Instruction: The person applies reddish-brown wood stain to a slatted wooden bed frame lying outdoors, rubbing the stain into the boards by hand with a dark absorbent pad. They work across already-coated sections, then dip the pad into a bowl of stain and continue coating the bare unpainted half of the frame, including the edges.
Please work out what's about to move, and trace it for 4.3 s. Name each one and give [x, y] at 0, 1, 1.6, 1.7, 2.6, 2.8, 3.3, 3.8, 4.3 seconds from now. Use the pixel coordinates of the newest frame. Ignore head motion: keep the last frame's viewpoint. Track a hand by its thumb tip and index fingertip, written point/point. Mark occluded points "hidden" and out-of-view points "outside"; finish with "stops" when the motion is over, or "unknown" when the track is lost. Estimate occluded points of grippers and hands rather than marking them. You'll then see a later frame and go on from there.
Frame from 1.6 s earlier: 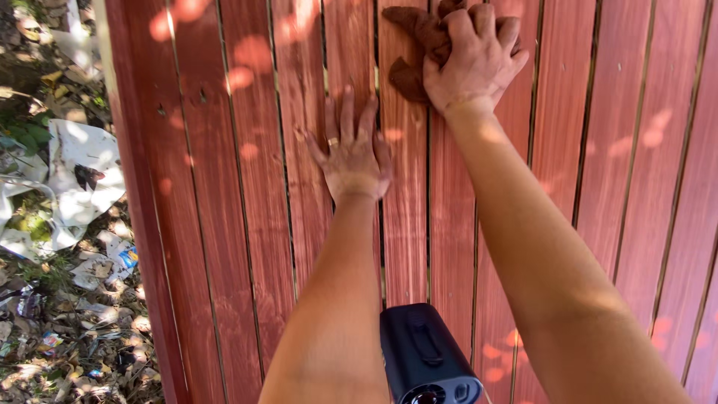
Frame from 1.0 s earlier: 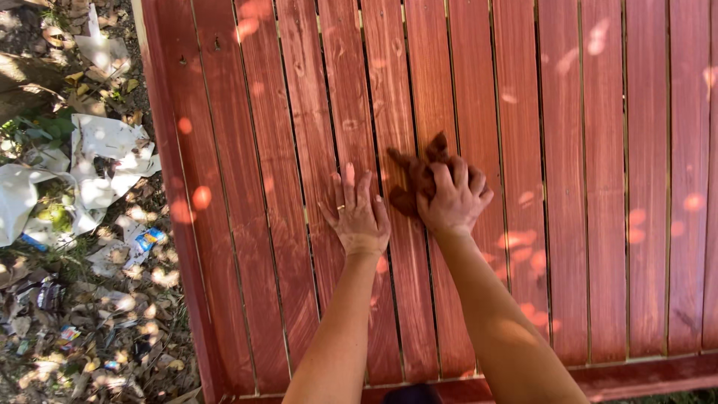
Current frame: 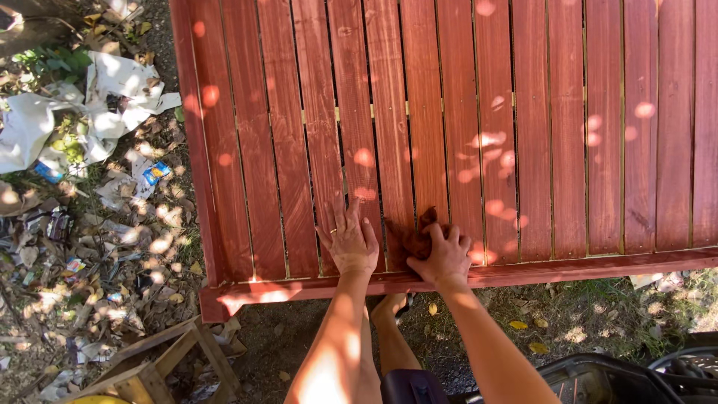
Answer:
dark brown staining rag: [418, 239] [407, 239] [412, 238] [411, 241] [402, 255] [403, 248] [400, 177] [389, 76] [406, 213]
left hand: [363, 219]/[356, 194] [379, 242]/[379, 237] [392, 258]/[394, 243] [396, 264]/[395, 243] [385, 250]/[389, 243] [371, 221]/[373, 205] [364, 170]/[346, 140] [366, 177]/[348, 150] [365, 172]/[345, 143]
right hand: [412, 262]/[427, 234] [413, 246]/[419, 207] [420, 272]/[417, 230] [420, 269]/[410, 238] [386, 275]/[396, 233] [387, 261]/[401, 232] [392, 172]/[404, 154] [384, 61]/[399, 40] [384, 225]/[409, 199]

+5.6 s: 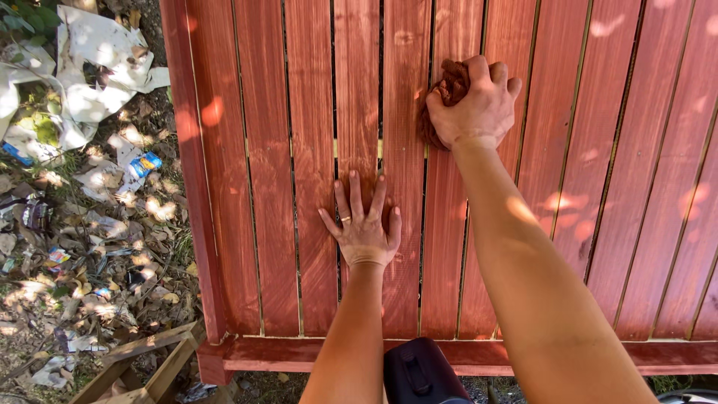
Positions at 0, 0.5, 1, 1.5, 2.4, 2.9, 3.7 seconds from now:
dark brown staining rag: [448, 95] [454, 37] outside [449, 103] [446, 314] [435, 315] [455, 101]
left hand: [394, 211]/[381, 176] [401, 58]/[392, 10] [396, 54]/[384, 5] [391, 39]/outside [377, 202]/[380, 176] [377, 204]/[382, 181] [378, 81]/[381, 29]
right hand: [438, 98]/[466, 70] [443, 36]/[471, 11] outside [435, 104]/[452, 83] [435, 314]/[449, 307] [427, 336]/[442, 295] [434, 117]/[464, 83]

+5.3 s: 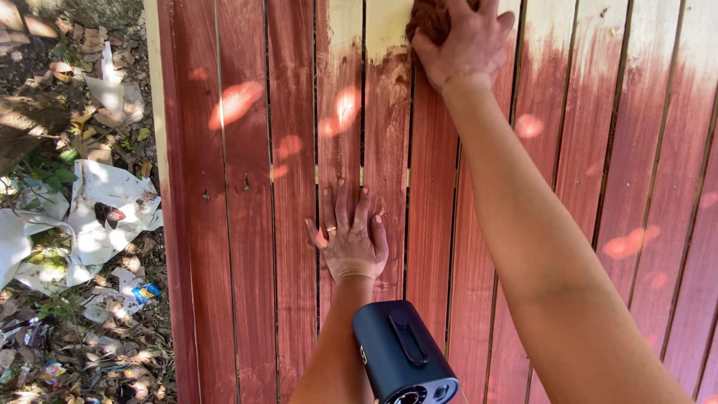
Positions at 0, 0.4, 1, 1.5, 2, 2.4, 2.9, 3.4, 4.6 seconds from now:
dark brown staining rag: [433, 20] [428, 200] [426, 190] [425, 182] [422, 368] outside outside outside outside
left hand: [375, 218]/[365, 187] [373, 215]/[364, 183] [378, 211]/[367, 178] [376, 187]/[370, 153] [361, 364]/[353, 331] outside/[342, 377] outside/[334, 380] [351, 394]/[332, 337] [347, 388]/[335, 325]
right hand: [421, 43]/[447, 5] [409, 217]/[434, 193] unknown

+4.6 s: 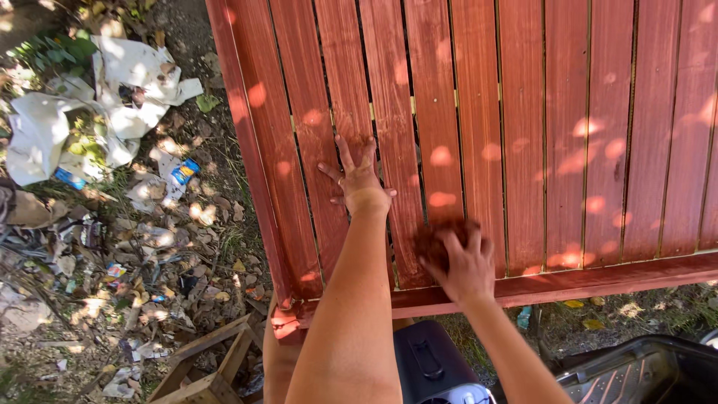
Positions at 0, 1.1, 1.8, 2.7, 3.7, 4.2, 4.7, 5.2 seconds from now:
dark brown staining rag: [443, 244] [426, 100] outside [428, 109] outside [434, 58] [446, 240] [439, 281]
left hand: [393, 197]/[371, 137] [367, 59]/[346, 28] [351, 16]/outside [350, 3]/outside [352, 3]/outside [362, 14]/outside [369, 148]/[360, 123] [360, 162]/[358, 138]
right hand: [423, 262]/[440, 235] [407, 116]/[428, 85] outside [409, 116]/[428, 95] outside [420, 76]/[437, 56] [430, 250]/[451, 234] [420, 295]/[442, 268]

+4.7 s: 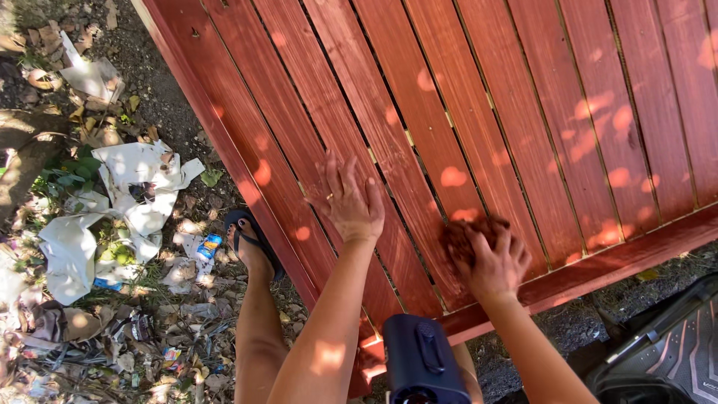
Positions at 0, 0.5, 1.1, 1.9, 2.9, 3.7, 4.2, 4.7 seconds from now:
dark brown staining rag: [469, 240] [474, 281] [419, 195] [423, 205] [435, 210] [345, 16] outside outside
left hand: [370, 177]/[354, 156] [364, 191]/[356, 169] [362, 184]/[355, 161] [359, 181]/[354, 157] [364, 187]/[357, 165] [295, 42]/[271, 11] [308, 59]/[284, 33] [306, 54]/[283, 24]
right hand: [457, 253]/[472, 232] [461, 300]/[473, 268] [403, 204]/[415, 183] [414, 221]/[415, 204] [420, 218]/[427, 199] [345, 43]/[339, 9] outside outside

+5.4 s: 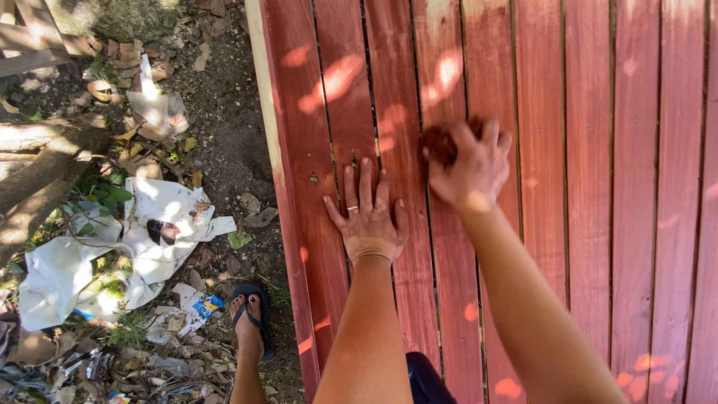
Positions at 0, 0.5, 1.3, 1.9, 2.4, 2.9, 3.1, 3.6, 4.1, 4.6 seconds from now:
dark brown staining rag: [449, 144] [431, 28] [450, 269] outside outside [420, 295] [417, 214] [420, 305] outside [423, 302]
left hand: [397, 205]/[384, 171] [399, 209]/[386, 174] [387, 233]/[382, 200] [393, 356]/[391, 323] [376, 351]/[374, 321] [365, 331]/[358, 301] [366, 337]/[357, 307] [368, 335]/[362, 305] [384, 337]/[382, 305] [373, 301]/[370, 270]
right hand: [435, 152]/[445, 133] [424, 33]/[444, 27] [440, 282]/[450, 271] outside outside [410, 302]/[422, 285] [403, 218]/[423, 198] [410, 314]/[419, 296] outside [410, 312]/[423, 290]

